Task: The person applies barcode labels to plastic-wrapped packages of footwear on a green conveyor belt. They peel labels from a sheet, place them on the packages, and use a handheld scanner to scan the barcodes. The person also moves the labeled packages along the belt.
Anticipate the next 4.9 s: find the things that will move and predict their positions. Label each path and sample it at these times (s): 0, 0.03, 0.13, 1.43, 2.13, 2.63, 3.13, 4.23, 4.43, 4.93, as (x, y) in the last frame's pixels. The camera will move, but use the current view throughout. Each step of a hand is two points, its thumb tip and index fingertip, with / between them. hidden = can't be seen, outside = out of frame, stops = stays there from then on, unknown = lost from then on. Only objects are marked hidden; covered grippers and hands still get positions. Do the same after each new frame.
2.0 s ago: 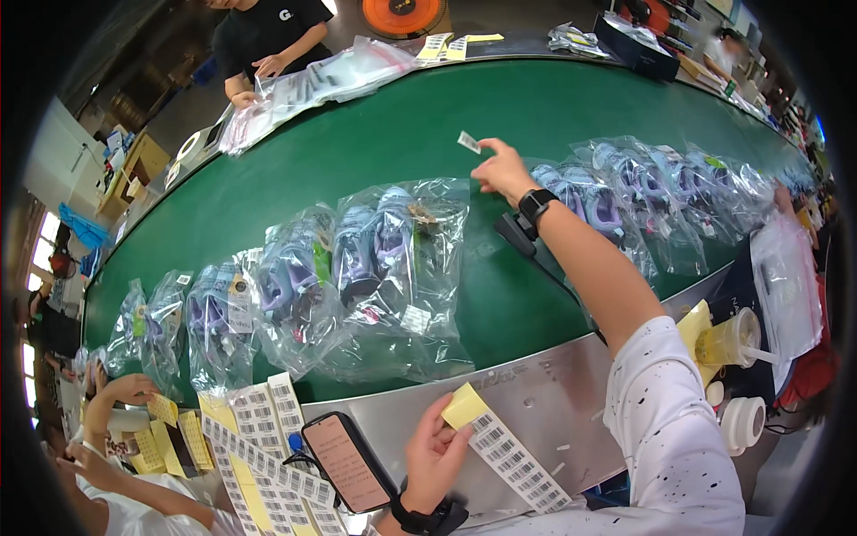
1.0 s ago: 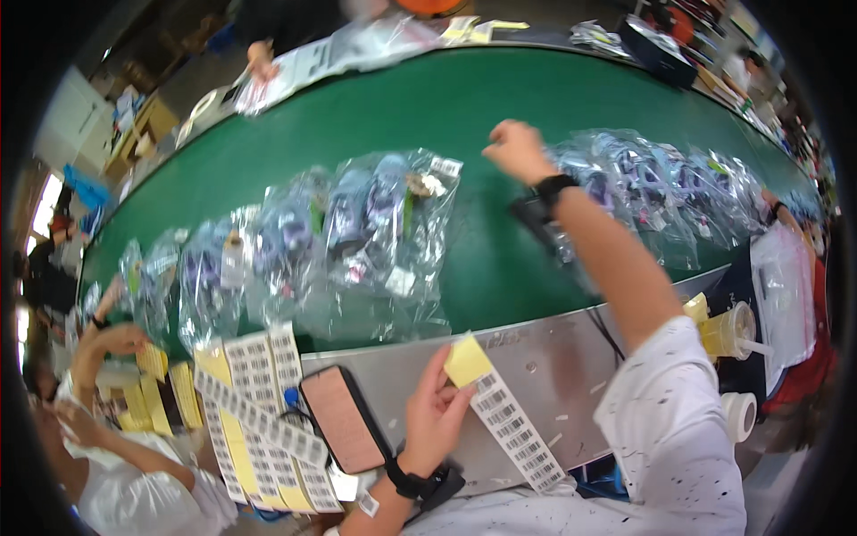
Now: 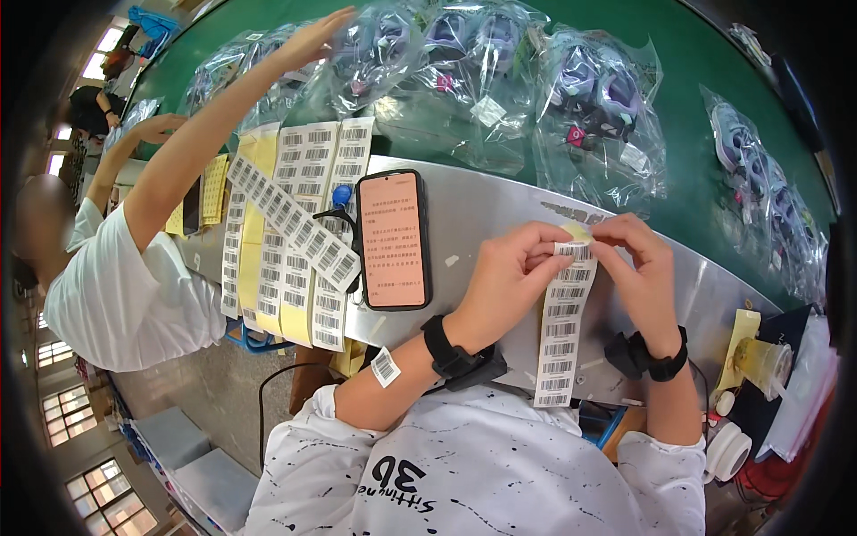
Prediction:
barcode label strip with yellow backing: (561, 322) (560, 322) (556, 322) (556, 308) (555, 306) (555, 307) (556, 308) (554, 295) (542, 294) (553, 318)
bagged pair of blue shoes: (599, 110) (599, 110) (599, 110) (599, 110) (552, 96) (534, 97) (527, 89) (523, 47) stops
bagged pair of blue shoes: (743, 161) (743, 161) (743, 161) (743, 161) (743, 161) (743, 161) (743, 161) (627, 106) (616, 80) (616, 80)
small white barcode label: (572, 251) (574, 252) (574, 253) (676, 56) (664, 37) (626, 43) (605, 56) hidden hidden hidden
left hand: (563, 262)/(566, 239) (564, 263)/(568, 241) (563, 265)/(568, 244) (551, 274)/(545, 228) (548, 278)/(543, 231) unknown
right hand: (594, 247)/(592, 237) (596, 246)/(593, 236) (597, 249)/(593, 242) (655, 68)/(676, 66) (628, 72)/(659, 47) (632, 50)/(637, 49) (617, 57)/(616, 59) (660, 99)/(670, 90) (623, 117)/(628, 96) (595, 258)/(596, 242)

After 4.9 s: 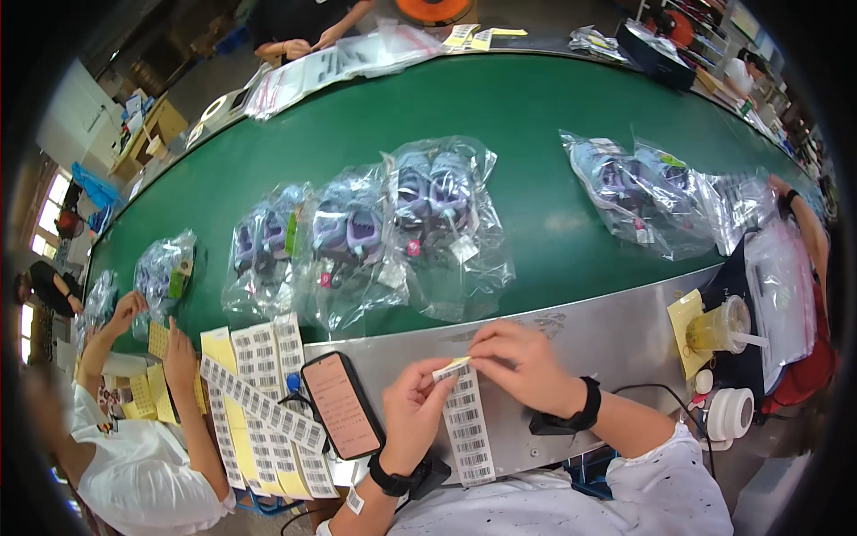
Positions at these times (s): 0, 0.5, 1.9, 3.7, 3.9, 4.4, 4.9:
barcode label strip with yellow backing: (466, 422) (471, 421) (500, 412) (520, 418) (528, 418) (534, 397) (536, 397)
bagged pair of blue shoes: (439, 214) (439, 214) (408, 230) (382, 227) stops
small white barcode label: (451, 371) (452, 373) (461, 164) hidden hidden hidden hidden
small white barcode label: hidden hidden hidden (518, 361) (532, 357) (578, 176) (549, 197)
left hand: (450, 381)/(447, 362) (453, 381)/(450, 365) (471, 379)/(454, 354) (490, 375)/(483, 359) (502, 376)/(495, 357) (511, 372)/(489, 342) (511, 375)/(490, 348)
right hand: (478, 365)/(474, 353) (477, 367)/(477, 357) (471, 162)/(467, 167) (511, 364)/(509, 357) (529, 367)/(532, 361) (551, 186)/(547, 187) (539, 202)/(541, 207)

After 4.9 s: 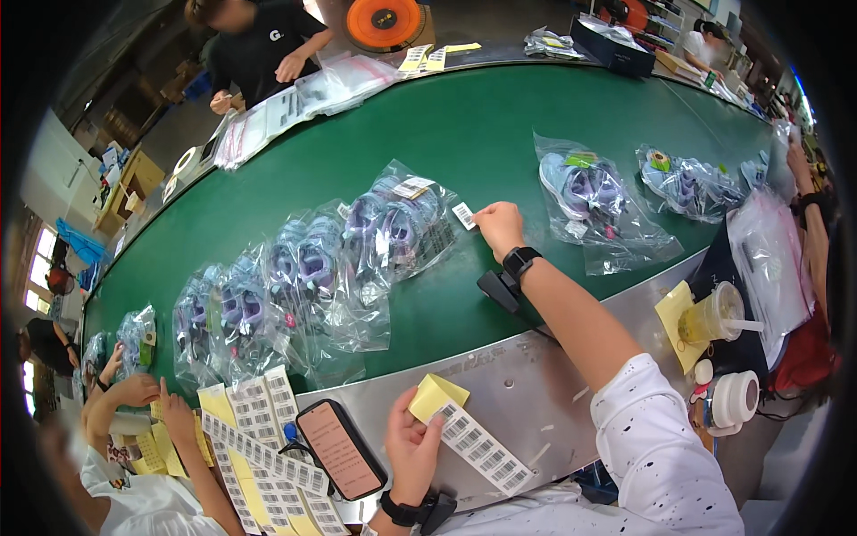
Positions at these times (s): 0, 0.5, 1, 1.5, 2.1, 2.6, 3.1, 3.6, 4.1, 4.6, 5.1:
barcode label strip with yellow backing: (471, 438) (479, 435) (476, 436) (471, 447) (480, 448) (477, 430) (483, 432) (488, 421) (502, 408) (499, 409) (504, 420)
bagged pair of blue shoes with white tag: (400, 225) (401, 226) (372, 234) stops
bagged pair of blue shoes with green tag: (592, 201) (592, 201) (579, 196) (467, 231) (398, 242) stops
bagged pair of blue shoes with green tag: (686, 185) (686, 185) (686, 185) (686, 185) (686, 185) (686, 185) (686, 185) (693, 189) (600, 188) (486, 220) (486, 220)
small white barcode label: hidden hidden hidden hidden (446, 407) (518, 170) (495, 174) (493, 173) (493, 173) hidden hidden
left hand: (440, 418)/(417, 390) (448, 413)/(425, 385) (449, 414)/(418, 382) (450, 417)/(448, 403) (457, 420)/(437, 390) (447, 411)/(422, 384) (452, 412)/(435, 390) (462, 402)/(436, 373) (473, 400)/(442, 368) (470, 402)/(457, 382) (479, 398)/(477, 382)
right hand: (474, 215)/(478, 219) (471, 221)/(475, 223) (576, 172)/(583, 153) (484, 260)/(478, 238) (469, 405)/(471, 400) (526, 161)/(531, 163) (504, 168)/(507, 170) (615, 151)/(618, 147) (600, 189)/(603, 179) (529, 242)/(528, 227) (503, 384)/(497, 377)

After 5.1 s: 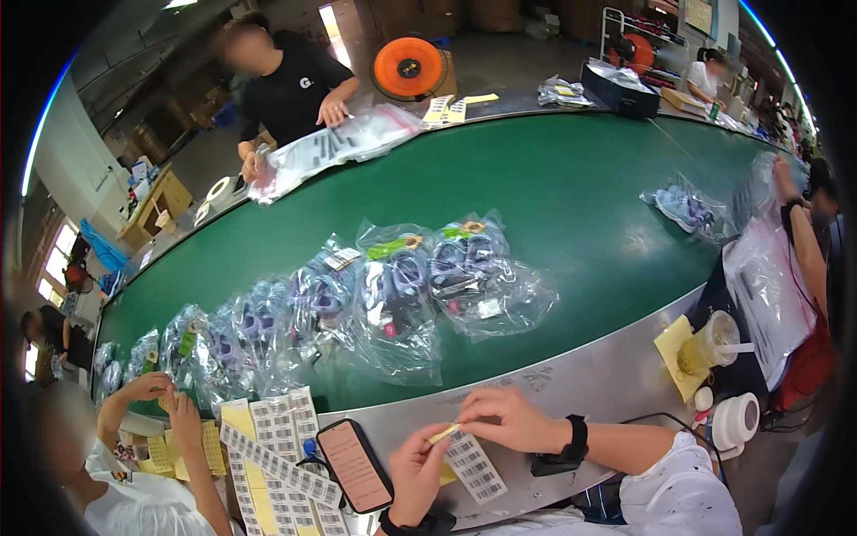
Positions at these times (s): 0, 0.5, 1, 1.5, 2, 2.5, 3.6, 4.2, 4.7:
barcode label strip with yellow backing: (469, 464) (470, 460) (472, 464) (474, 446) (485, 454) (471, 432) (464, 441) stops
small white barcode label: (445, 433) (450, 430) (445, 430) (464, 416) (468, 416) (504, 166) (466, 231) (458, 237) (380, 209)
left hand: (446, 441)/(445, 426) (461, 439)/(452, 417) (461, 437)/(453, 418) (473, 423)/(459, 399) (480, 430)/(464, 401) (456, 425)/(438, 399) (444, 435)/(427, 411) (444, 436)/(424, 411) (438, 431)/(410, 403)
right hand: (467, 429)/(463, 422) (468, 427)/(468, 418) (467, 429)/(458, 423) (478, 419)/(464, 414) (480, 416)/(474, 414) (507, 192)/(511, 168) (468, 226)/(472, 227) (466, 231)/(470, 221) (453, 242)/(461, 222)

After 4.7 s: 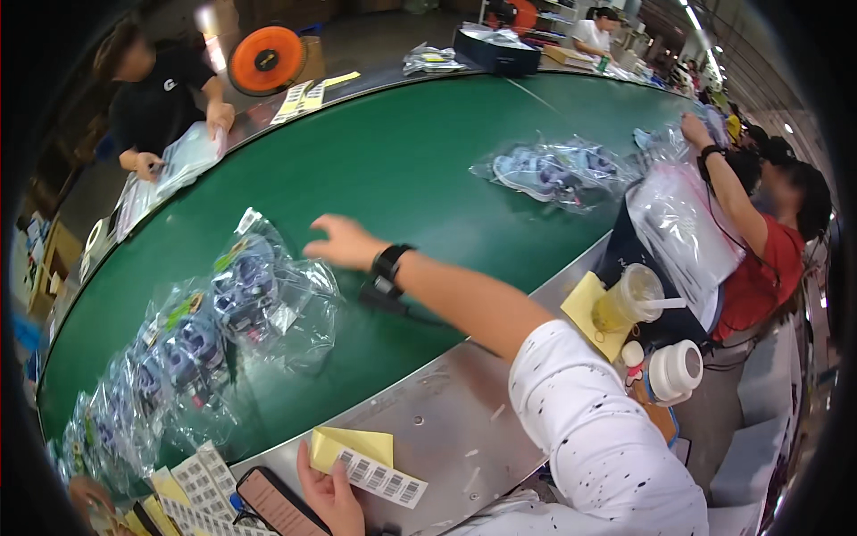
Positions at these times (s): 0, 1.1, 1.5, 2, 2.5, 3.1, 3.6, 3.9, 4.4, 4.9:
barcode label strip with yellow backing: (368, 469) (374, 487) (377, 485) (385, 476) (384, 457) (389, 459) (393, 462) (395, 460) (396, 460) (395, 451)
bagged pair of blue shoes with green tag: (542, 174) (542, 174) (542, 174) (542, 174) (542, 174) (542, 174) (308, 286) (305, 290) (302, 297) (261, 325)
small white barcode label: hidden (335, 477) (338, 472) (347, 465) (301, 144) (365, 200) (350, 221) (341, 225) (340, 233) (342, 239)
left hand: (342, 466)/(303, 442) (350, 473)/(343, 460) (353, 470)/(347, 458) (369, 463)/(348, 439) (360, 459)/(334, 436) (364, 459)/(338, 437) stops
right hand: (306, 252)/(315, 226) (361, 459)/(357, 452) (372, 456)/(369, 452) (380, 455)/(376, 446) (339, 194)/(344, 152) (379, 203)/(384, 198) (358, 218)/(352, 228) (349, 219)/(344, 231) (347, 234)/(348, 225) (541, 181)/(544, 175)

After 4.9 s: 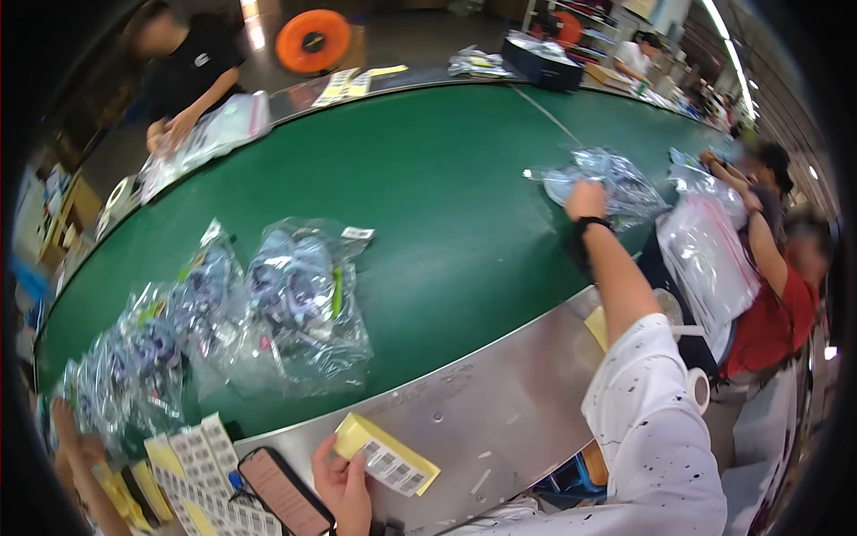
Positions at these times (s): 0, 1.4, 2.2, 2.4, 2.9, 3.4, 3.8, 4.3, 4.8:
barcode label strip with yellow backing: (386, 457) (386, 442) (395, 444) (397, 442) (401, 444) (400, 446) (405, 442) (398, 417) (398, 430)
bagged pair of blue shoes: (599, 185) (342, 285) (376, 275) (375, 275) (363, 280) (341, 283) stops
bagged pair of blue shoes: hidden (608, 181) (608, 181) (608, 181) (608, 181) (608, 181) (614, 188) (429, 261) (429, 261)
small white barcode label: hidden hidden (425, 178) (417, 173) (391, 201) (393, 203) (393, 203) hidden hidden
left hand: (358, 457)/(332, 435) (368, 448)/(345, 421) (371, 444)/(353, 421) (372, 444)/(353, 420) (374, 443)/(357, 422) (374, 439)/(361, 418) (376, 437)/(359, 417) (379, 431)/(345, 407) (393, 437)/(386, 419)
right hand: (567, 197)/(570, 192) (386, 281)/(382, 269) (429, 203)/(435, 183) (428, 171)/(428, 170) (396, 197)/(399, 197) (465, 183)/(463, 169) (578, 205)/(581, 203) (397, 361)/(384, 349) (414, 420)/(410, 410)

